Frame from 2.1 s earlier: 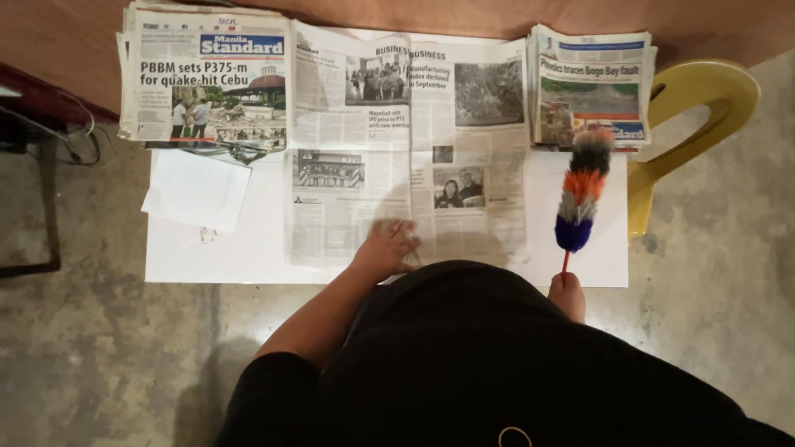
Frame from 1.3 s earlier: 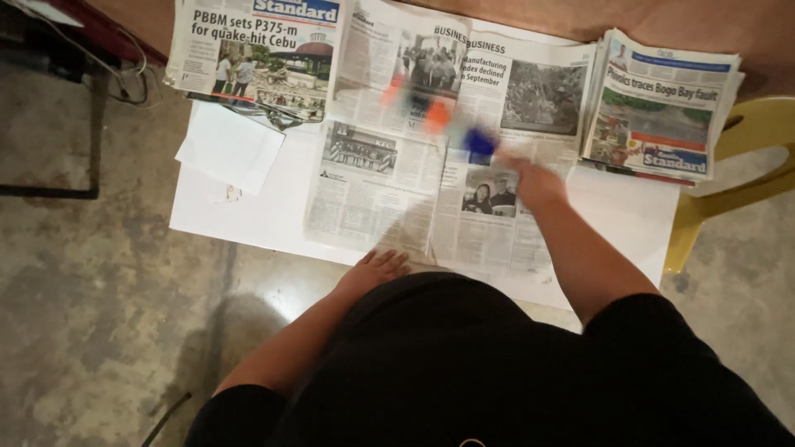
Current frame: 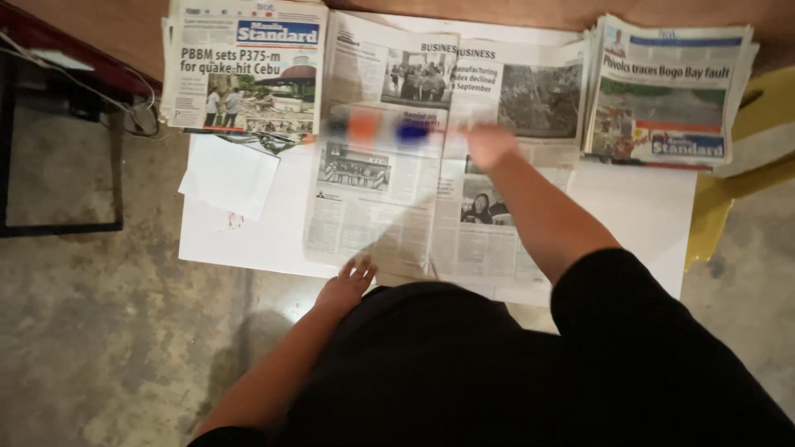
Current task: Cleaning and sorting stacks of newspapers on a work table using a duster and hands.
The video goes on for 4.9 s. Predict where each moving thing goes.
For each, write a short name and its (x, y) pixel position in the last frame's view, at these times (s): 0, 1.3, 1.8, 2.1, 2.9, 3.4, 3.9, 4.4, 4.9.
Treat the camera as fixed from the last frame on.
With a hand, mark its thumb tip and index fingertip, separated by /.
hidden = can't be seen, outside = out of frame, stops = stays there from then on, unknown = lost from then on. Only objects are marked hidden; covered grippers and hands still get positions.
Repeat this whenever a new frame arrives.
multicolored feather duster with red handle: (386, 129) (589, 239) (642, 248) stops
Manila Standard newspaper with 'Huge quake rocks Cebu' headline: (443, 151) (443, 151) (443, 151) (443, 151) (451, 167) (455, 174) (454, 178) (455, 169) (449, 163)
left hand: (357, 290)/(374, 267) (371, 297)/(376, 270) (366, 297)/(374, 272) (365, 295)/(375, 273) (369, 293)/(380, 268) (369, 293)/(380, 270) (440, 242)/(436, 233) (364, 201)/(357, 200) (326, 207)/(318, 207)
right hand: (454, 146)/(460, 143) (591, 320)/(591, 319) (603, 309)/(616, 305) (539, 271)/(557, 269) (574, 255)/(580, 265) (564, 259)/(568, 266) (477, 268)/(487, 264) (503, 282)/(505, 251) (511, 292)/(506, 254)

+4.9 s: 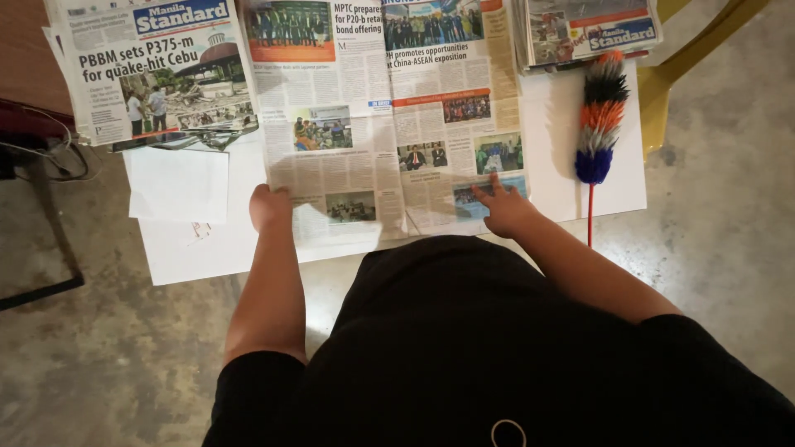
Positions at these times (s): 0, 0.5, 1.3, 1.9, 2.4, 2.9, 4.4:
multicolored feather duster with red handle: (598, 139) (598, 136) (461, 195) (373, 32) (387, 146) (412, 211) (575, 135)
left hand: (284, 190)/(277, 193) (309, 203)/(303, 197) (375, 249)/(373, 223) (381, 258)/(372, 237) (380, 257)/(371, 235) (374, 254)/(369, 245) (486, 221)/(486, 205)
right hand: (486, 221)/(472, 186) (581, 189)/(604, 190) (546, 199)/(547, 192) (469, 63)/(467, 60) (484, 121)/(467, 120) (506, 186)/(500, 190) (622, 209)/(623, 211)

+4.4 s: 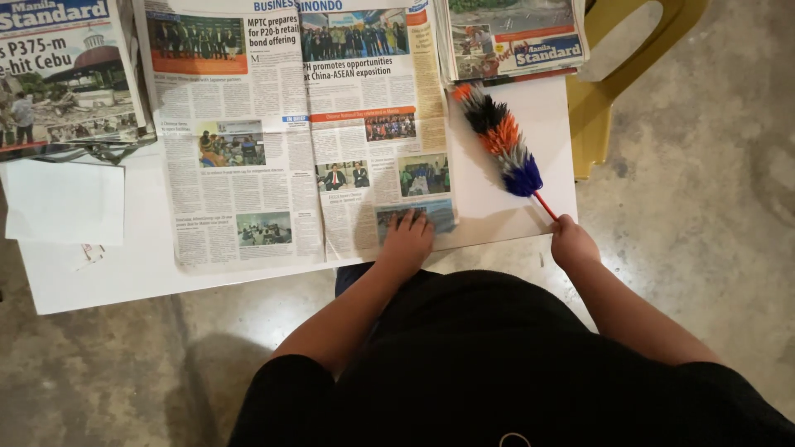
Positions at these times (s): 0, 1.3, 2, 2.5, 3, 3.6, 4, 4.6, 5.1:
multicolored feather duster with red handle: (511, 154) (505, 159) (503, 159) (510, 158) (434, 183) (342, 186) (301, 201) (319, 31) (326, 181)
Manila Standard newspaper with 'Huge quake rocks Cebu' headline: (309, 122) (309, 133) (302, 133) (305, 132) (312, 132) (336, 137) (335, 130) (341, 128) (348, 124)
left hand: (428, 239)/(428, 223) (395, 217)/(390, 212) (367, 193)/(375, 210) (345, 186)/(348, 201) (257, 201)/(273, 219) (209, 248)/(212, 249) (222, 256)/(216, 258) (225, 260)/(219, 266) (229, 257)/(221, 265)
right hand: (556, 226)/(559, 227) (551, 226)/(553, 227) (550, 223)/(552, 227) (559, 229)/(558, 229) (500, 228)/(498, 225) (430, 209)/(430, 206) (395, 205)/(397, 204) (398, 100)/(394, 96) (420, 169)/(405, 168)

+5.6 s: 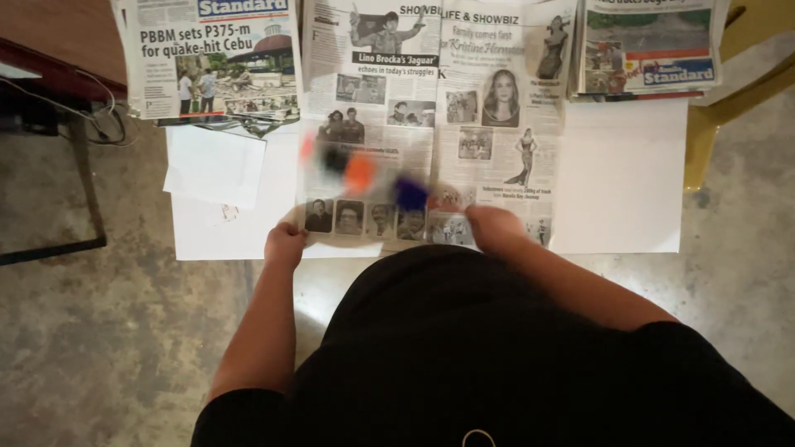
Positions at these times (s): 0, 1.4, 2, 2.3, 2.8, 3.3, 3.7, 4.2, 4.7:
multicolored feather duster with red handle: (384, 183) (430, 234) (508, 211) (593, 227) (620, 198) (612, 180) (596, 174) (596, 177) (597, 182)
Manila Standard newspaper with 'Huge quake rocks Cebu' headline: (436, 122) (438, 131) (440, 128) (440, 128) (440, 128) (440, 123) (438, 127) (395, 128) (368, 130)
left hand: (306, 232)/(297, 235) (306, 233)/(300, 238) (423, 219)/(425, 216) (480, 257)/(495, 224) (490, 252)/(495, 238) (490, 244)/(493, 240) (489, 225)/(482, 226) (359, 212)/(365, 226) (332, 240)/(328, 244)
right hand: (481, 212)/(479, 214) (505, 265)/(503, 258) (553, 288)/(554, 289) (612, 305)/(611, 306) (639, 284)/(640, 288) (636, 263)/(639, 265) (618, 258)/(620, 258) (612, 259)/(614, 256) (610, 261)/(612, 260)

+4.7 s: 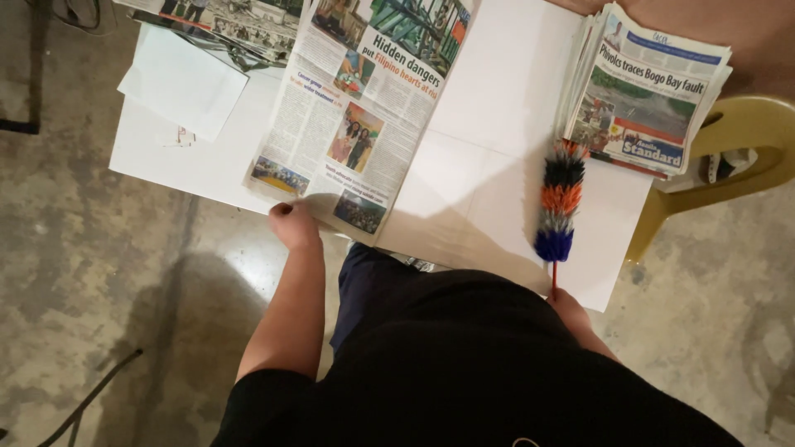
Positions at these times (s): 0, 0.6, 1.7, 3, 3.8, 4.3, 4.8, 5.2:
multicolored feather duster with red handle: (558, 221) (552, 223) (526, 144) (480, 142) (505, 62) (486, 90) (491, 159) (534, 139)
Manila Standard newspaper with 'Huge quake rocks Cebu' headline: (366, 102) (371, 91) (416, 101) (410, 112) (405, 120) stops
left hand: (296, 201)/(289, 204) (309, 161)/(268, 137) (364, 196)/(383, 166) (388, 237)/(412, 212) (337, 245)/(355, 220) stops
right hand: (550, 295)/(551, 295) (528, 296)/(530, 296) (530, 228)/(529, 223) (499, 243)/(500, 216) (527, 148)/(525, 146) (516, 171)/(514, 169) (523, 233)/(521, 233) (512, 223)/(535, 216)

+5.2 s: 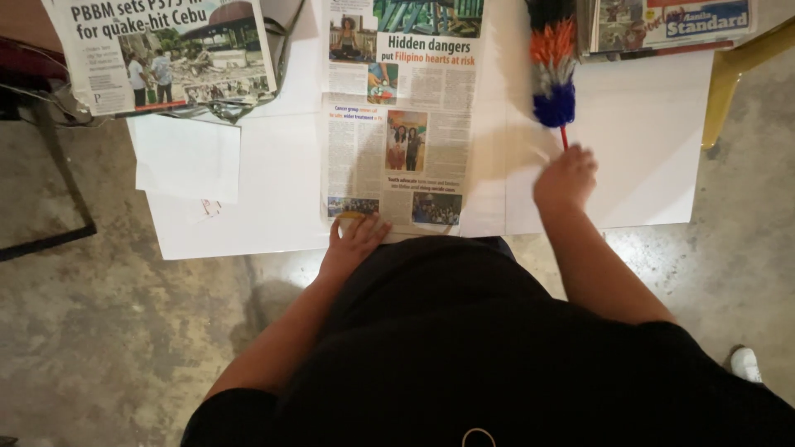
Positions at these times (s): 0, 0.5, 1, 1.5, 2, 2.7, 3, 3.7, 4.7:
Manila Standard newspaper with 'Huge quake rocks Cebu' headline: (400, 99) (397, 99) (401, 108) (432, 90) (426, 89) (430, 139) (525, 69) (522, 105) (787, 66)
left hand: (372, 247)/(386, 222) (370, 240)/(384, 217) (370, 232)/(377, 200) (359, 146)/(356, 142) (442, 162)/(447, 121) (437, 163)/(449, 157) (394, 101)/(282, 56) (348, 122)/(369, 117) (459, 200)/(454, 182)
right hand: (556, 166)/(582, 149) (461, 101)/(466, 105) (468, 102)/(479, 76) (497, 118)/(486, 116) (485, 162)/(478, 166) (457, 197)/(458, 141) (536, 106)/(524, 89) (545, 158)/(533, 122) (767, 91)/(750, 31)

